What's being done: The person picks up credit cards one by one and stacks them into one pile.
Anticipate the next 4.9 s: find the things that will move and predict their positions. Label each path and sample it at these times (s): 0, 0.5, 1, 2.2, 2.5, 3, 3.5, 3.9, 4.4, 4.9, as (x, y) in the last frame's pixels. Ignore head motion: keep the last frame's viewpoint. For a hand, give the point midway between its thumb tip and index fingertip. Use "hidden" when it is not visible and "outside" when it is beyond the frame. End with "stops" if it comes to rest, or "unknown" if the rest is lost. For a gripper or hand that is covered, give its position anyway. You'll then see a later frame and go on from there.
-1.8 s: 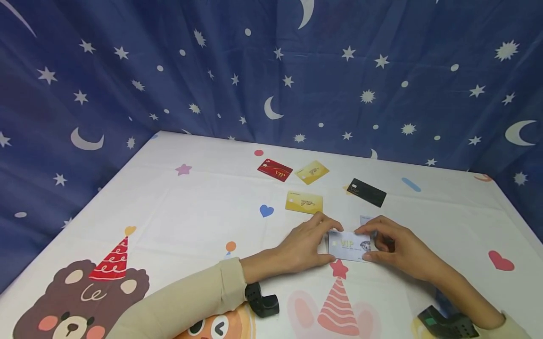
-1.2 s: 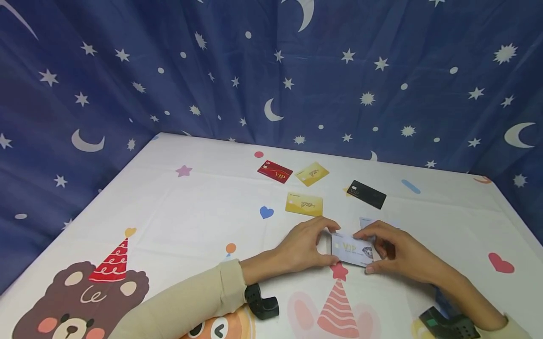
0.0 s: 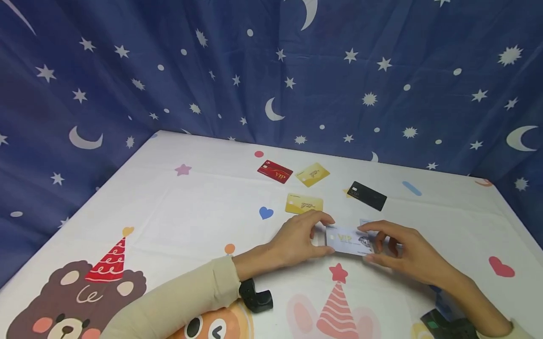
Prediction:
silver-blue VIP card: (350, 241) (341, 230) (324, 218) (308, 202) stops
left hand: (333, 236) (323, 225) (307, 214) (290, 199) stops
right hand: (363, 245) (356, 233) (339, 220) (319, 203) stops

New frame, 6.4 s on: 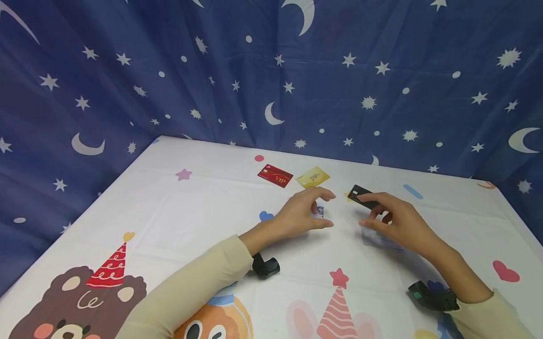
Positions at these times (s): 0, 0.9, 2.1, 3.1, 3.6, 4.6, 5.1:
left hand: (332, 211) (363, 229) (369, 229) (369, 229) (371, 230) (367, 227) (367, 225)
right hand: (359, 212) (388, 232) (390, 240) (393, 241) (393, 238) (394, 239) (396, 233)

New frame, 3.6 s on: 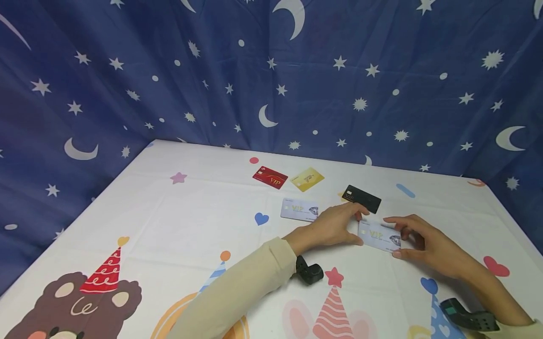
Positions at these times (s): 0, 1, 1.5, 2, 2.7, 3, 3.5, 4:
silver-blue VIP card: (379, 236) (377, 232) (376, 228) (367, 222) (350, 221) (342, 219) (333, 218) (326, 217)
left hand: (364, 229) (360, 227) (360, 224) (350, 217) (333, 213) (325, 212) (315, 210) (310, 210)
right hand: (386, 237) (387, 237) (388, 232) (381, 229) (364, 228) (356, 225) (345, 223) (338, 223)

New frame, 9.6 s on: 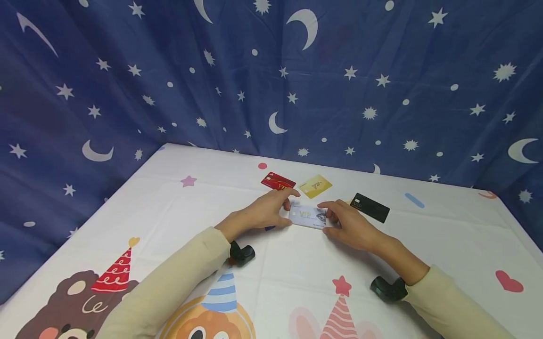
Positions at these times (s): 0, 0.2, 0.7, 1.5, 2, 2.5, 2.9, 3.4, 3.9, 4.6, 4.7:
left hand: (295, 209) (295, 210) (291, 207) (266, 176) (272, 173) stops
right hand: (320, 219) (320, 219) (323, 215) (295, 190) (287, 184) stops

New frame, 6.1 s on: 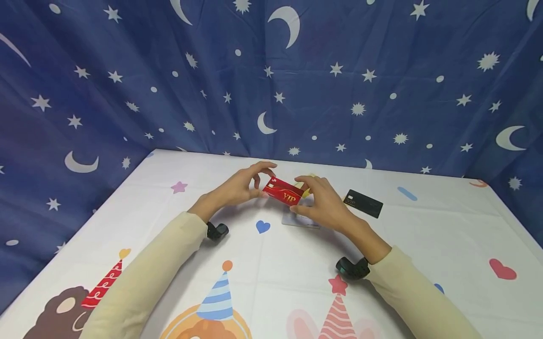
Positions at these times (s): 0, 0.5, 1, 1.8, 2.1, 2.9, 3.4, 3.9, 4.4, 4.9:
red VIP card: (283, 192) (289, 196) (295, 202) (301, 208) (301, 211) stops
left hand: (272, 181) (277, 185) (284, 190) (289, 197) (289, 201) (287, 202) (288, 204) stops
right hand: (292, 195) (298, 199) (305, 204) (311, 212) (310, 216) stops

